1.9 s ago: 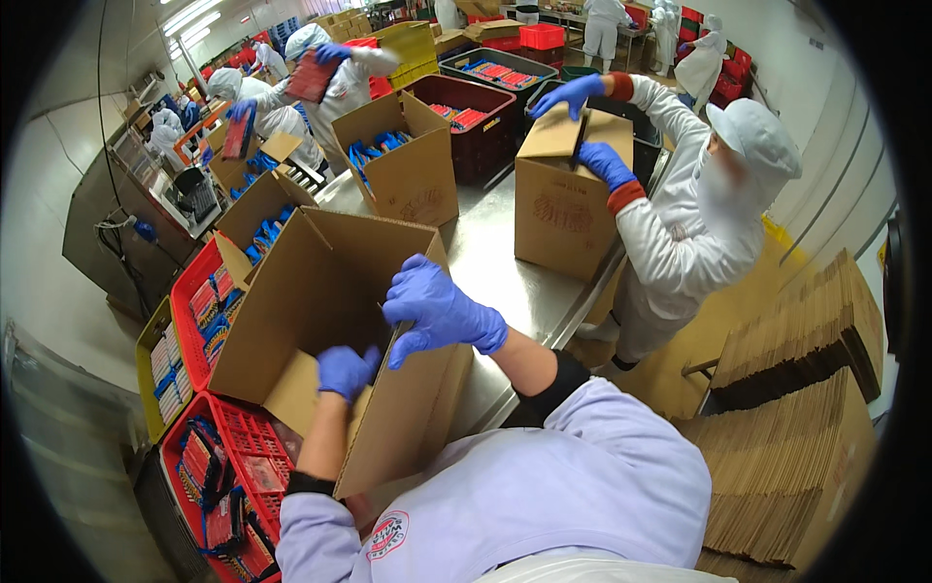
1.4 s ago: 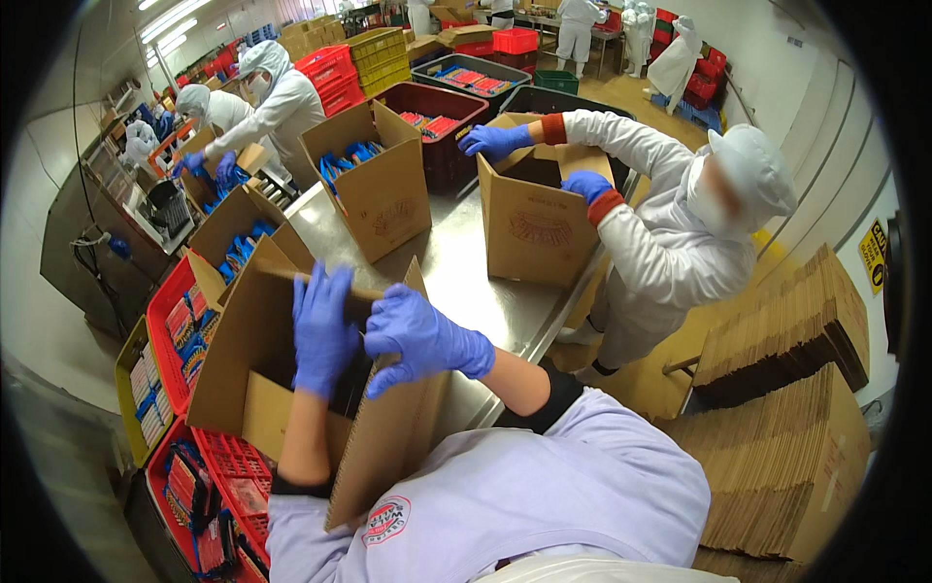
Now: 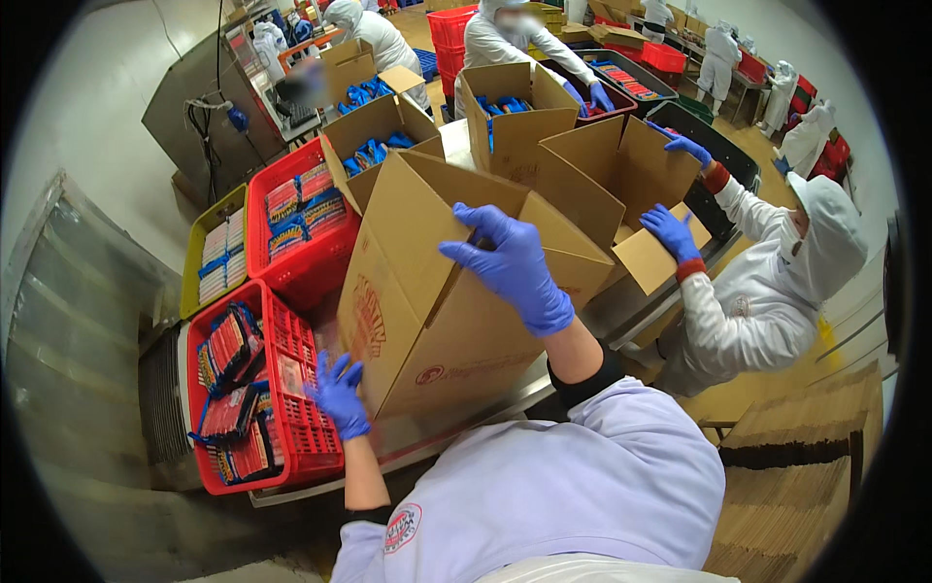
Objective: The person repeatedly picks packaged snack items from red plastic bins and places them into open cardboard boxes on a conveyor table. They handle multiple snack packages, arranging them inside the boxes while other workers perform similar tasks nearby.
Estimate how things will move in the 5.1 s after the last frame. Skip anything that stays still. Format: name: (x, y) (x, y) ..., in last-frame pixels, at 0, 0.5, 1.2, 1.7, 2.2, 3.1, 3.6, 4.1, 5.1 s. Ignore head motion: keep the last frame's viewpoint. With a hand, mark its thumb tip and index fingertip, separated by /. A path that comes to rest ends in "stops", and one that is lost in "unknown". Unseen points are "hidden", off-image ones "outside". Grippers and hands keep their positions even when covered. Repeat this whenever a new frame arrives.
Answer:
open brown cardboard box: (459, 291) (427, 313) (431, 280) (452, 292) (458, 273) (474, 269) (477, 267) (480, 283) (496, 283)
red plastic crate: (301, 219) (301, 219) (301, 219) (301, 219) (301, 219) (301, 219) (309, 229) (330, 320) (342, 349)
blue and red hotdog pack: (323, 216) (323, 216) (323, 216) (323, 216) (323, 216) (323, 216) (323, 216) (323, 216) (394, 394)
left hand: (303, 384)/(327, 352) (347, 292)/(318, 258) (374, 247)/(373, 208) (381, 240)/(370, 205) (328, 239)/(311, 241) (326, 264)/(310, 231) (352, 262)/(352, 261) (394, 387)/(395, 381) (386, 408)/(370, 376)
right hand: (443, 251)/(458, 214) (453, 338)/(436, 313) (452, 367)/(455, 341) (490, 387)/(481, 327) (505, 353)/(501, 320) (520, 364)/(515, 338) (523, 355)/(518, 331) (533, 362)/(521, 337) (534, 372)/(525, 347)

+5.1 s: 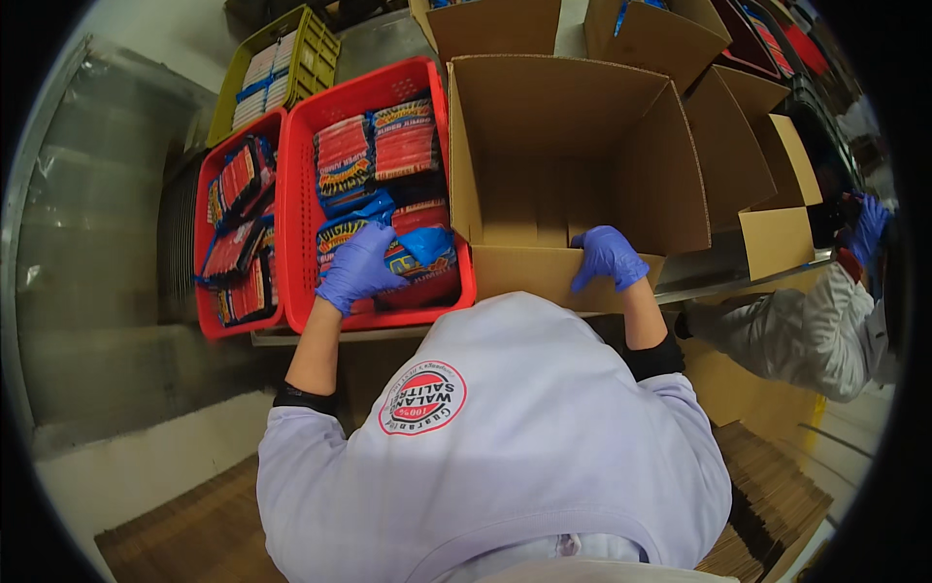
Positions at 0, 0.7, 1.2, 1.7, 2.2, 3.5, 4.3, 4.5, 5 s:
blue and red hotdog pack: (415, 262) (546, 149) (524, 249) (505, 225) (504, 219) (508, 219) (506, 236) stops
blue and red hotdog pack: (344, 251) (344, 251) (344, 251) (369, 256) (350, 259) (547, 89) (510, 214) stops
blue and red hotdog pack: (405, 140) (405, 140) (405, 140) (405, 140) (405, 140) (405, 140) (407, 139) (418, 156) (403, 158)
left hand: (401, 277)/(392, 236) (515, 177)/(502, 132) (517, 227)/(522, 218) (381, 235)/(363, 211) (345, 272)/(343, 237) (535, 90)/(531, 60) (411, 105)/(410, 105) (419, 110)/(409, 109) (418, 98)/(404, 109)
right hand: (579, 287)/(577, 254) (576, 277)/(573, 243) (545, 279)/(529, 232) (556, 270)/(537, 227) (548, 264)/(542, 225) (538, 256)/(537, 224) (532, 230)/(538, 198) (530, 233)/(538, 201) (520, 228)/(530, 198)

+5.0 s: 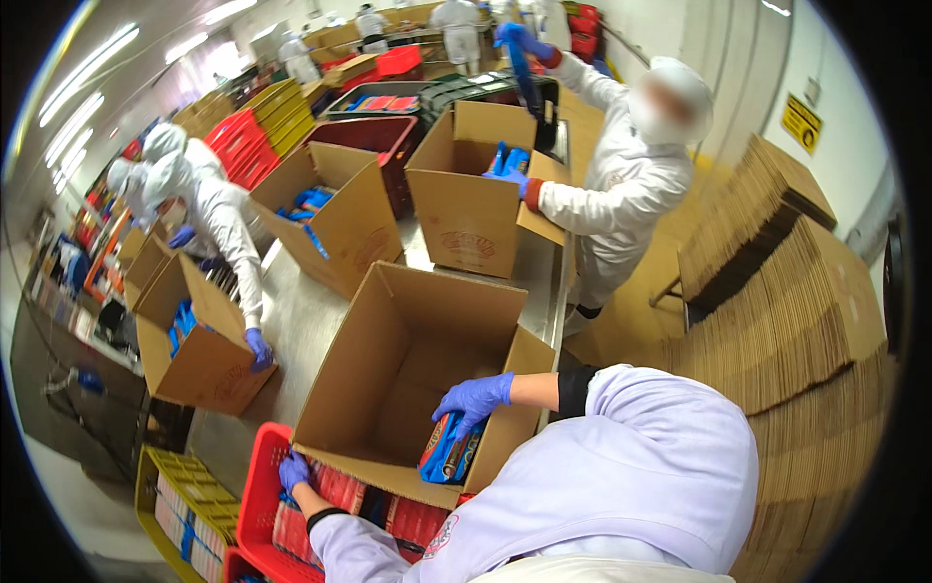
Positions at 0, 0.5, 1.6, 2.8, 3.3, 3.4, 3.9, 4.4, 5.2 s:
blue and red hotdog pack: (335, 488) (331, 496) (372, 542) (428, 432) stops
left hand: (291, 444)/(290, 459) (301, 456)/(299, 459) (392, 548)/(360, 545) (418, 440)/(408, 434) (411, 445)/(410, 433) stops
right hand: (461, 440)/(437, 417) (459, 440)/(437, 418) (449, 452)/(439, 433) (442, 442)/(426, 389) (446, 436)/(425, 393) stops

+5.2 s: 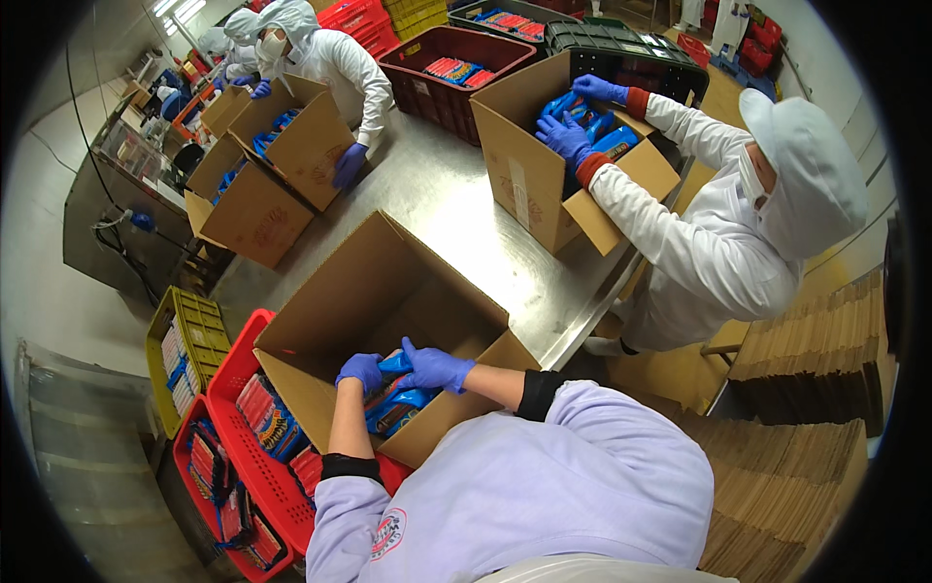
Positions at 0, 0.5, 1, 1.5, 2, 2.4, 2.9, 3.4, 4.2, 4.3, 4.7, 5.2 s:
blue and red hotdog pack: (268, 414) (268, 414) (268, 414) (285, 402) (255, 411) (186, 382) (361, 349) (366, 347) (359, 355) (362, 352) (365, 358) (355, 363)
blue and red hotdog pack: hidden hidden (283, 390) (283, 390) (283, 390) (283, 390) (283, 390) (283, 390) (316, 383) (310, 374) (283, 387) (276, 401)
left hand: (376, 381)/(381, 363) (385, 379)/(382, 367) (309, 387)/(312, 369) (294, 428)/(306, 419) (226, 430)/(240, 418) (148, 412)/(139, 393) (361, 340)/(357, 337) (274, 379)/(284, 383) (336, 405)/(325, 390) (314, 392)/(318, 381) (283, 386)/(288, 384) (280, 388)/(289, 385)
right hand: (400, 386)/(408, 337) (392, 379)/(388, 335) (409, 363)/(399, 333) (416, 368)/(409, 335) (405, 368)/(402, 335) (402, 371)/(398, 345) (391, 365)/(394, 331) (390, 347)/(391, 337) (385, 349)/(380, 337) (387, 350)/(380, 337) (393, 348)/(377, 344) (383, 348)/(364, 348)

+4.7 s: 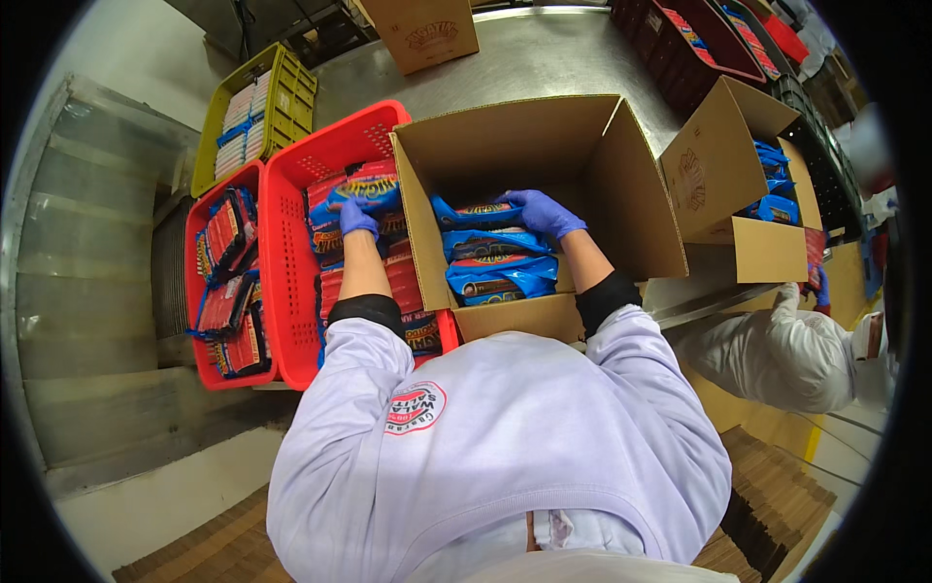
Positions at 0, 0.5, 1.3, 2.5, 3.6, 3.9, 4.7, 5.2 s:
blue and red hotdog pack: (479, 214) (467, 212) (474, 216) (480, 217) (509, 205) (504, 207) (484, 212) (484, 212)
blue and red hotdog pack: (358, 194) (343, 204) (511, 130) (473, 198) (513, 185) (506, 183) (483, 195) (483, 188)
blue and red hotdog pack: hidden hidden hidden (396, 207) (447, 144) (520, 160) (472, 172) (479, 169)
blue and red hotdog pack: (335, 294) (335, 294) (335, 294) (335, 294) (335, 294) (335, 294) (335, 294) (355, 312)
left hand: (357, 193)/(360, 194) (352, 194)/(362, 195) (450, 176)/(451, 127) (414, 292)/(398, 260) (413, 165)/(432, 150) (498, 137)/(488, 118) (424, 86)/(419, 83) (346, 286)/(340, 281)
right hand: (511, 223)/(498, 209) (499, 216)/(479, 204) (503, 215)/(488, 200) (501, 215)/(503, 183) (495, 210)/(497, 169) (499, 205)/(498, 180) (493, 176)/(503, 179) (587, 264)/(592, 244)

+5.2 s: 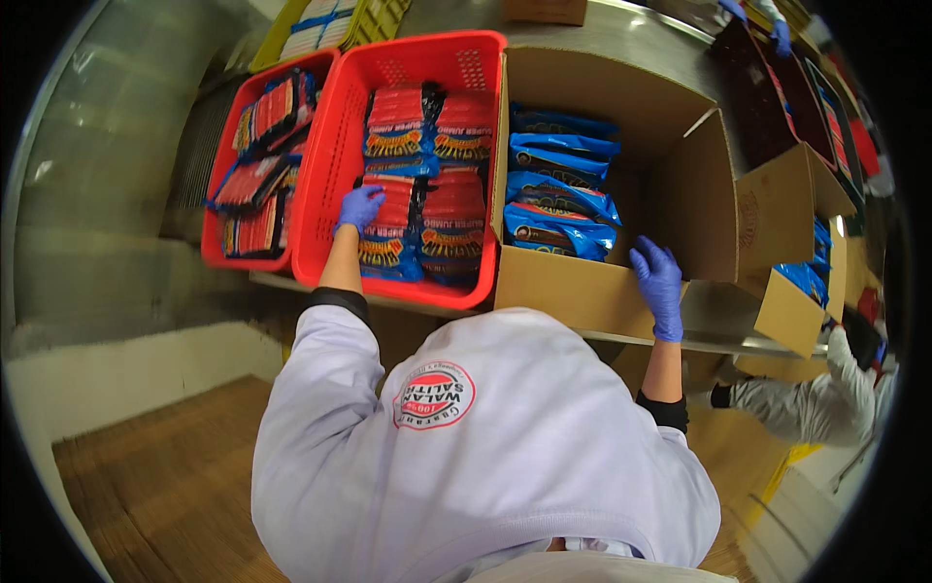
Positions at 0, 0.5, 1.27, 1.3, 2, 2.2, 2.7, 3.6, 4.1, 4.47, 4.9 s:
blue and red hotdog pack: (386, 226) (384, 227) (356, 213) (365, 188) (691, 230) (626, 259) (628, 258) (618, 256) stops
blue and red hotdog pack: (395, 124) (395, 124) (395, 124) (395, 124) (401, 130) (401, 129) (387, 117) (618, 215) (621, 224) (621, 232) (630, 238)
left hand: (383, 198)/(377, 191) (413, 201)/(407, 169) (336, 219)/(310, 192) (326, 211)/(299, 184) (411, 151)/(431, 170) (410, 147)/(431, 154) (391, 108)/(403, 115) (641, 206)/(645, 200) (557, 157)/(570, 153) (378, 179)/(382, 190) (417, 204)/(414, 189)
right hand: (632, 254)/(642, 238) (583, 255)/(619, 239) (509, 188)/(559, 120) (490, 180)/(546, 100) (648, 256)/(642, 231) (614, 270)/(624, 243) (619, 255)/(634, 238) (654, 218)/(652, 152) (638, 240)/(636, 228) (622, 233)/(637, 215) (610, 244)/(637, 224)

